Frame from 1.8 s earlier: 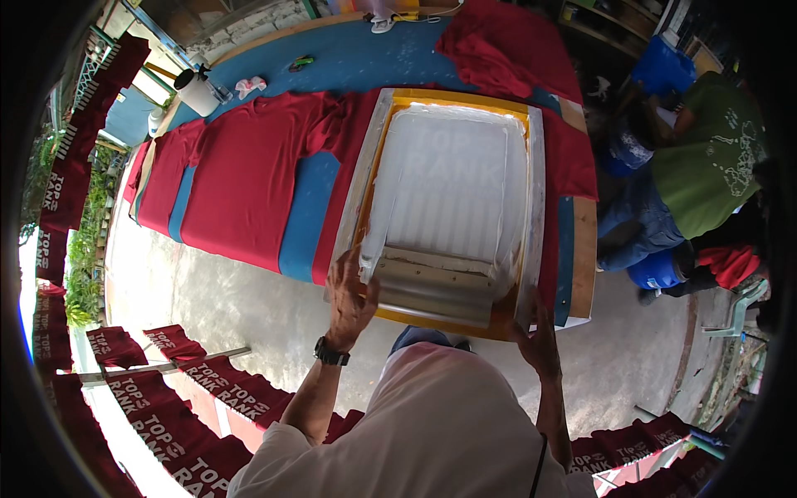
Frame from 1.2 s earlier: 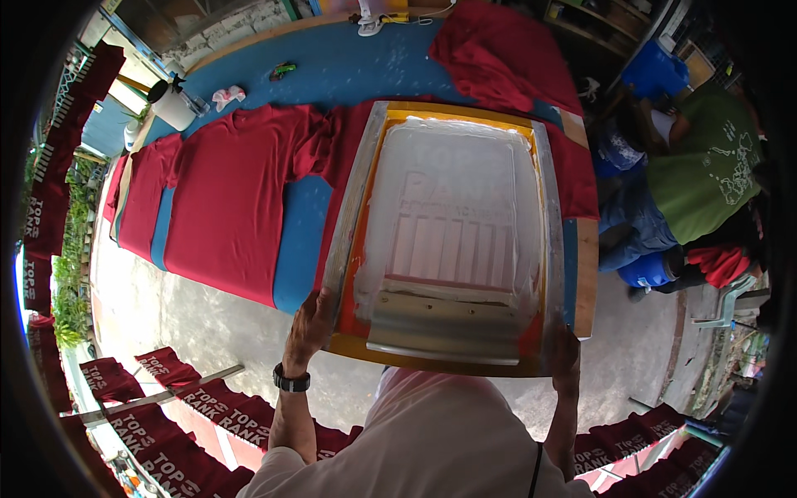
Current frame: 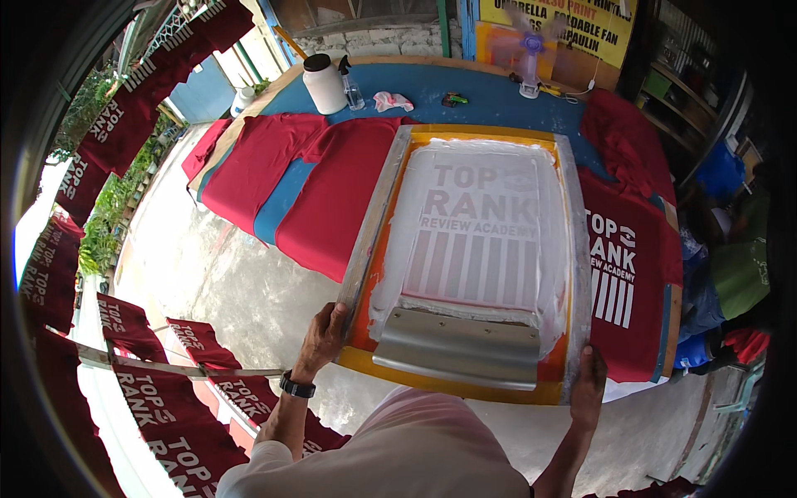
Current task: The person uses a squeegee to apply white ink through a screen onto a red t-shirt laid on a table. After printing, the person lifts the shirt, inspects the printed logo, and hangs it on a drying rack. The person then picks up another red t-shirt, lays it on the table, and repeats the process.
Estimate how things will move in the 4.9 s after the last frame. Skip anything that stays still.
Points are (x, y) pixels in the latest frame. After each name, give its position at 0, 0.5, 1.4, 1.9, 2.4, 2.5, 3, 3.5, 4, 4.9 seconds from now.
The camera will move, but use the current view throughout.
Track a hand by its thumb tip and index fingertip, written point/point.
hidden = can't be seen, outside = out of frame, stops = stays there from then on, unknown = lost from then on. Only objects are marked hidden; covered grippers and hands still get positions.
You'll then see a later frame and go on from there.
yellow-edged silk screen frame: (471, 251) (380, 215) (381, 205) (379, 207) (384, 209) (381, 208) (382, 205) (380, 209) (386, 208) (387, 211)
metal squeegee: (458, 347) (355, 283) (352, 266) (350, 265) (349, 263) (348, 263) (353, 234) (344, 272) (370, 229) (401, 152)
left hand: (341, 305)/(342, 320) (282, 247)/(286, 267) (292, 232)/(295, 242) (295, 243)/(298, 229) (322, 270)/(325, 234) (337, 281)/(350, 247) (344, 240)/(373, 230) (344, 281)/(364, 269) (365, 239)/(386, 223) (395, 153)/(415, 144)
right hand: (592, 349)/(589, 344) (452, 314)/(464, 306) (448, 299)/(449, 308) (446, 297)/(449, 300) (418, 309)/(453, 291) (408, 310)/(450, 284) (398, 309)/(445, 283) (401, 313)/(444, 281) (396, 315)/(444, 292) (394, 310)/(446, 292)

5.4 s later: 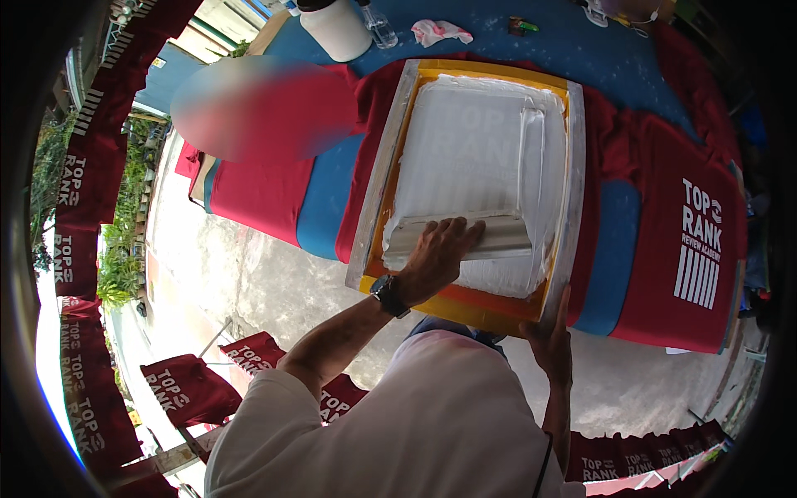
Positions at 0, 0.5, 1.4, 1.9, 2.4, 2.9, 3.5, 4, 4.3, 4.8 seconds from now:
metal squeegee: (457, 238) (476, 134) (495, 160) (451, 255) (454, 257) (458, 280) (487, 113) (488, 96) (485, 128) (460, 261)
left hand: (458, 248)/(480, 223) (470, 141)/(500, 126) (486, 166)/(520, 163) (441, 261)/(477, 255) (445, 260)/(487, 244) (458, 291)/(485, 269) (487, 120)/(512, 110) (481, 98)/(509, 90) (482, 133)/(509, 123) (458, 271)/(487, 254)

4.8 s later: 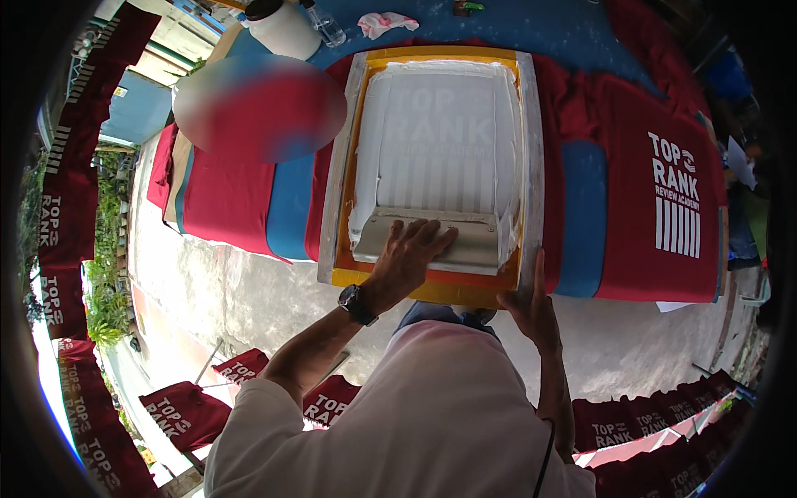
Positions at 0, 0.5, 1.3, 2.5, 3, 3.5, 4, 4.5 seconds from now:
yellow-edged silk screen frame: (436, 168) (433, 170) (431, 167) (337, 174) (234, 219) (230, 177) (235, 170) (233, 171)
metal squeegee: (427, 240) (429, 257) (440, 256) (353, 279) (252, 289) (231, 239) (235, 229) (232, 230)
left hand: (427, 251)/(453, 230) (435, 281)/(453, 246) (338, 244)/(334, 244) (248, 246)/(273, 248) (193, 285)/(211, 293) (183, 228)/(196, 237) (195, 215)/(203, 224) (192, 217)/(201, 223)
right hand: (502, 295)/(545, 251) (502, 294)/(545, 248) (540, 268)/(556, 246) (523, 299)/(539, 284) (331, 272)/(350, 266) (300, 246)/(309, 233) (284, 229)/(296, 239) (283, 231)/(298, 236)

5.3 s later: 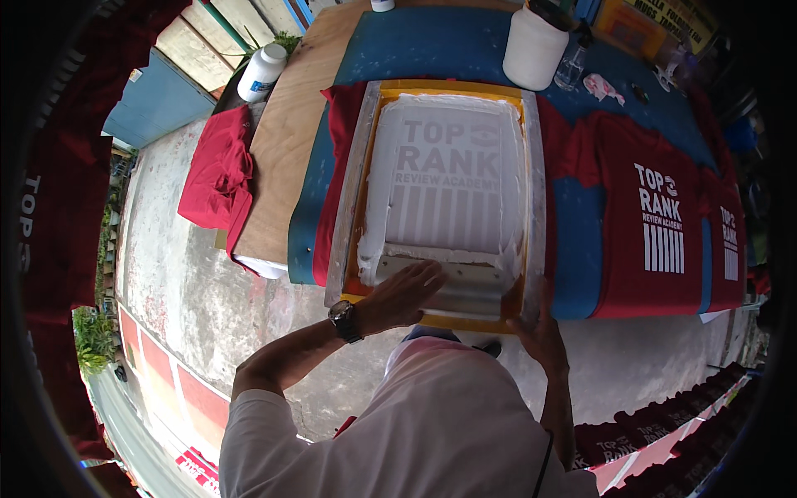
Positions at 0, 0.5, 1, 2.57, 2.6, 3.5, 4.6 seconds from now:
metal squeegee: (438, 285) (442, 258) (440, 301) (440, 114) (438, 115) (430, 244) (435, 214)
left hand: (424, 305)/(448, 273) (423, 270)/(462, 248) (427, 312)/(464, 291) (434, 120)/(460, 110) (434, 122)/(459, 112) (415, 255)/(448, 231) (425, 226)/(458, 208)

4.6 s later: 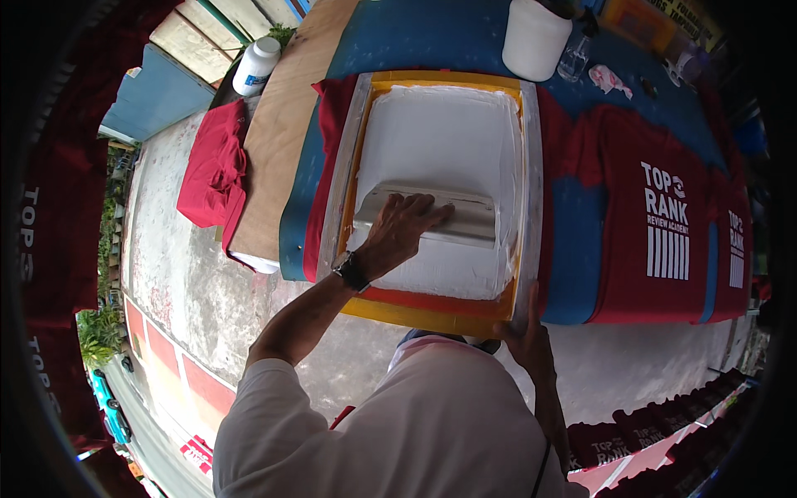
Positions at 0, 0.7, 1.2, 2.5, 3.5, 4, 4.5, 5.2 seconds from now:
metal squeegee: (426, 213) (417, 220) (393, 164) (444, 109) (429, 285) (425, 255) (423, 296) (448, 123)
left hand: (415, 226)/(449, 207) (400, 228)/(434, 206) (389, 190)/(392, 166) (432, 118)/(463, 104) (412, 310)/(447, 287) (407, 262)/(445, 246) (412, 307)/(441, 288) (442, 125)/(465, 113)

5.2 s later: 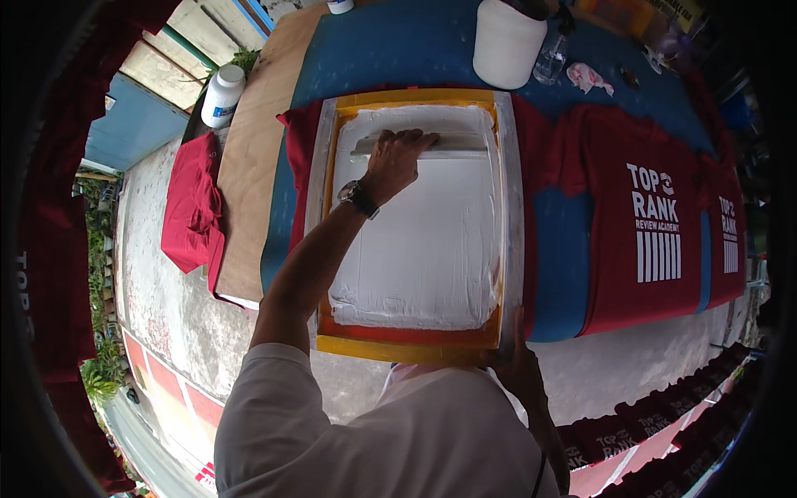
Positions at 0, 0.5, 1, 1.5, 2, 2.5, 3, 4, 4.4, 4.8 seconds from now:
metal squeegee: (420, 147) (411, 122) (410, 228) (408, 323) (413, 330) (413, 330) (413, 330) hidden hidden hidden
red t-shirt: (645, 222) (645, 222) (645, 222) (645, 222) (645, 222) (645, 222) (645, 222) (635, 244) (634, 246) (640, 256)
left hand: (413, 149)/(436, 135) (405, 129)/(428, 115) (395, 244)/(426, 224) (398, 347)/(425, 323) (407, 350)/(423, 310) (524, 297)/(550, 259) (609, 357)/(620, 343) (685, 277)/(693, 260) (684, 275)/(693, 265) (689, 286)/(690, 276)
right hand: (481, 356)/(522, 312) (479, 358)/(523, 311) (483, 352)/(523, 307) (482, 349)/(524, 302) (487, 360)/(526, 307) (492, 401)/(544, 378) (529, 397)/(532, 382) (559, 288)/(550, 279) (536, 275)/(527, 274) (545, 292)/(541, 282)

